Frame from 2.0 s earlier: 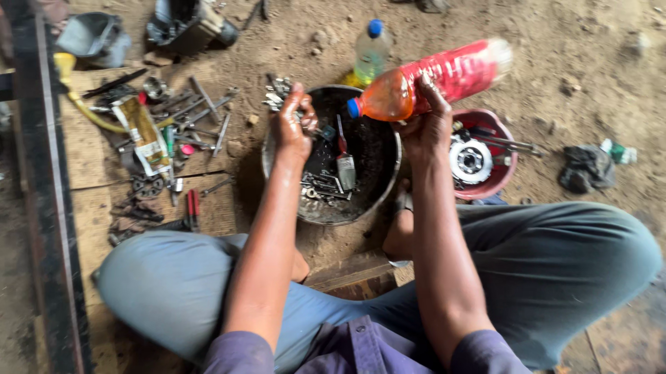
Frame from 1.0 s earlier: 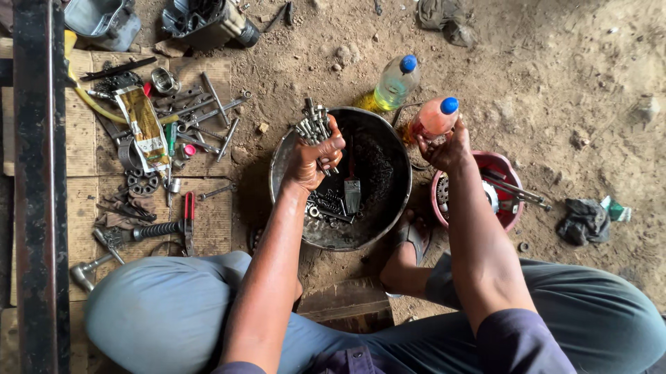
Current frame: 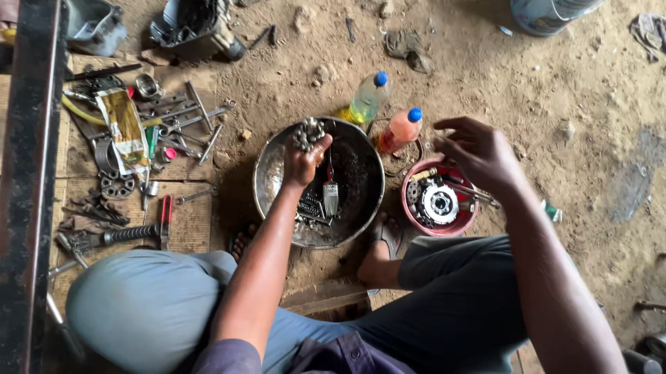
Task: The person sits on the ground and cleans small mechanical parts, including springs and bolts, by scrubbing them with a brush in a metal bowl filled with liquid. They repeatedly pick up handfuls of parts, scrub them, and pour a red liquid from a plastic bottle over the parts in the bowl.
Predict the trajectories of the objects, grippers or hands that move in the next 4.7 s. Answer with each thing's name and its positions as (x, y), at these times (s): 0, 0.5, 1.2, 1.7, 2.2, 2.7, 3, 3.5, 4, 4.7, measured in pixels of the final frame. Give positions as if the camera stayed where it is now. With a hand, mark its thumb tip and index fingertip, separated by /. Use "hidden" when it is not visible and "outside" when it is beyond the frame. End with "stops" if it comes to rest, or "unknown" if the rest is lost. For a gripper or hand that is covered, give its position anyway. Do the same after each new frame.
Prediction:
bunch of long steel bolts: (308, 137) (341, 144) (334, 142) (317, 138) (285, 137) (280, 158) (277, 163) (205, 101) (277, 113) (442, 187)
left hand: (328, 136)/(319, 148) (362, 153)/(357, 147) (355, 146)/(358, 140) (336, 148)/(332, 147) (312, 139)/(302, 138) (297, 157)/(280, 157) (293, 164)/(279, 164) (282, 125)/(262, 123) (300, 120)/(290, 127) (445, 190)/(437, 184)
right hand: (438, 142)/(436, 127) (368, 150)/(370, 129) (365, 153)/(369, 143) (420, 130)/(423, 115) (519, 129)/(523, 116) (558, 125)/(563, 112) (558, 127)/(562, 116) (563, 124)/(559, 118) (570, 126)/(563, 125) (544, 102)/(545, 92)

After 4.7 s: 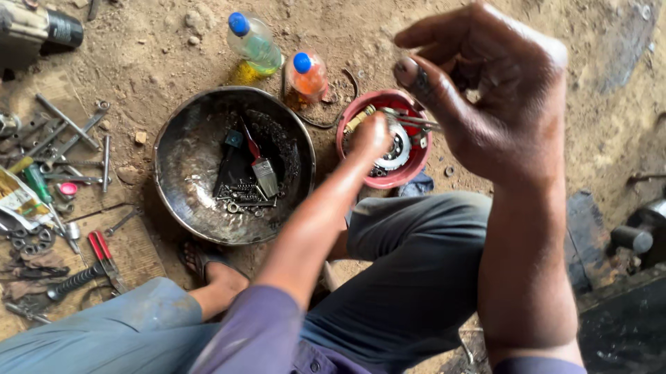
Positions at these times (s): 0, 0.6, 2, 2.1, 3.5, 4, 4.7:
bunch of long steel bolts: (387, 127) (371, 121) stops
handful of metal coil springs: (240, 191) (240, 191) hidden hidden (242, 168) stops
metal rod with square end: (234, 139) (234, 139) (226, 140) (217, 140) stops
left hand: (392, 129)/(383, 122) (323, 129)/(314, 120) (258, 198)/(256, 174) (253, 180)/(243, 161) (236, 156)/(248, 158) (234, 154)/(234, 160) (229, 155)/(235, 152)
right hand: (403, 58)/(409, 34) (375, 34)/(349, 77) (269, 158)/(267, 146) (271, 168)/(272, 157) (237, 166)/(230, 152) (271, 169)/(262, 152) (250, 153)/(245, 142)

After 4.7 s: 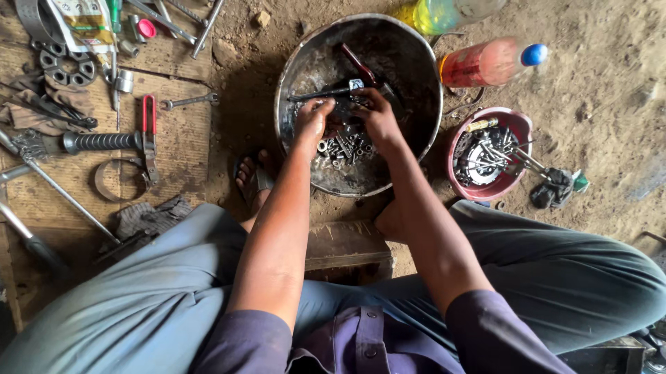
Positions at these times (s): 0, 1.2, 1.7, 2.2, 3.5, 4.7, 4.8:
handful of metal coil springs: (335, 116) (318, 107) (322, 111) (335, 125) (346, 118) (363, 121) (367, 120)
left hand: (332, 97)/(331, 95) (310, 75)/(325, 86) (323, 80)/(323, 87) (339, 109)/(337, 113) (347, 108)/(349, 106) (364, 95)/(375, 95) (367, 94)/(373, 94)
right hand: (353, 109)/(351, 92) (382, 130)/(380, 118) (351, 129)/(356, 125) (361, 116)/(359, 102) (359, 105)/(357, 116) (373, 103)/(382, 108) (376, 104)/(384, 105)

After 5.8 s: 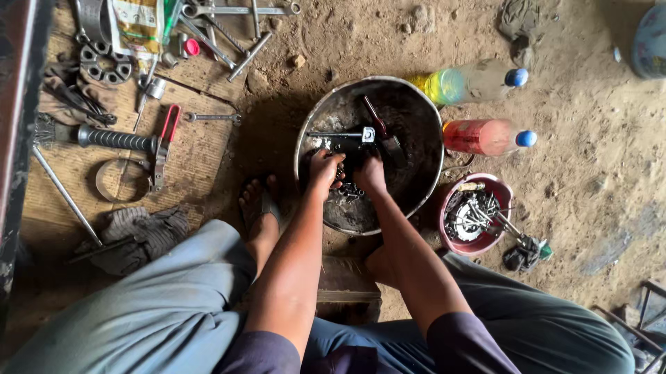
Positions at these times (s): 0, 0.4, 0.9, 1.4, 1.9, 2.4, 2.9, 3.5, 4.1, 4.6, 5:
handful of metal coil springs: (339, 169) (340, 168) (341, 167) (342, 165) (345, 157) (346, 139) (354, 154) (362, 154) (354, 146) (341, 136) (341, 142)
left hand: (343, 156)/(339, 158) (345, 149)/(333, 150) (341, 148)/(335, 148) (351, 155)/(344, 149) (344, 139)/(351, 145) (334, 120)/(353, 124) (346, 130)/(371, 128) (356, 132)/(373, 138) (338, 121)/(363, 118) (326, 115)/(346, 110) (346, 125)/(346, 117)
right hand: (357, 163)/(363, 151) (366, 157)/(360, 170) (381, 151)/(370, 164) (381, 153)/(368, 163) (373, 153)/(364, 149) (339, 164)/(350, 145) (358, 166)/(362, 139) (376, 163)/(375, 134) (390, 162)/(397, 147) (369, 199)/(373, 188) (380, 180)/(377, 178)

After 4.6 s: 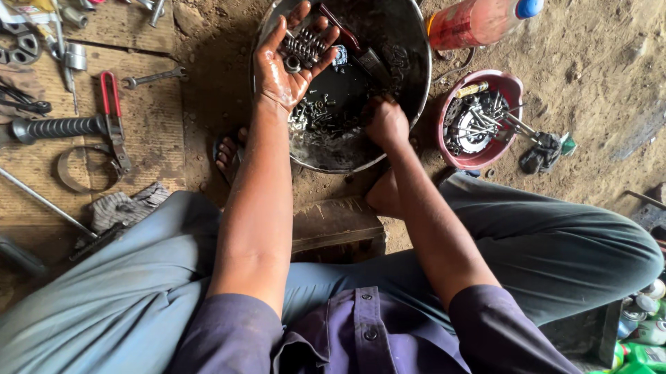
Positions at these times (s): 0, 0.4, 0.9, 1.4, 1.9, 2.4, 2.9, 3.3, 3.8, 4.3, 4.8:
left hand: (277, 21)/(303, 9) (307, 30)/(308, 20) (288, 20)/(301, 23) (283, 22)/(298, 24) (289, 21)/(289, 23) (287, 28)/(288, 21) (289, 34)/(287, 29) (291, 28)/(290, 26) (295, 26)/(295, 26) (305, 33)/(306, 33) (302, 28)/(306, 28)
right hand: (364, 122)/(368, 109) (375, 99)/(372, 97) (357, 102)/(361, 77) (351, 98)/(350, 88) (330, 126)/(330, 96) (318, 106)/(318, 88) (343, 83)/(343, 73) (346, 87)/(351, 76) (332, 114)/(331, 107) (299, 136)/(300, 121) (321, 129)/(319, 109)

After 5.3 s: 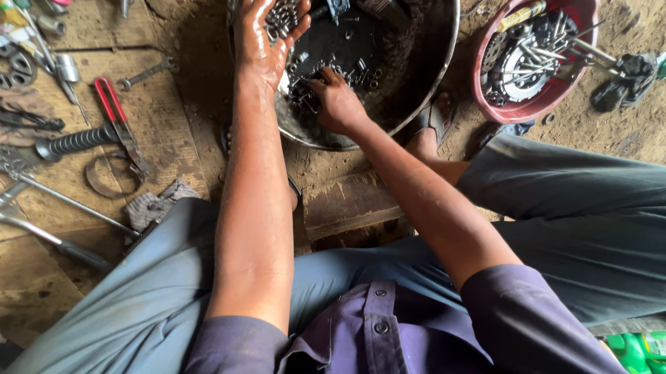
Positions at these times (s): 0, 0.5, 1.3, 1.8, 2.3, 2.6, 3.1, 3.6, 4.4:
handful of small nuts and bolts: (317, 88) (333, 95) (363, 69) (350, 65) (359, 55) (364, 30) (363, 67) (361, 65) (359, 61)
left hand: outside outside outside outside (290, 5)/outside outside (278, 7)/outside (284, 8)/outside (269, 4)/outside
right hand: (326, 106)/(309, 79) (341, 105)/(332, 92) (365, 52)/(356, 58) (363, 34)/(343, 53) (368, 44)/(358, 41) (365, 35)/(359, 20) (366, 77)/(361, 63) (364, 74)/(361, 50) (357, 68)/(359, 48)

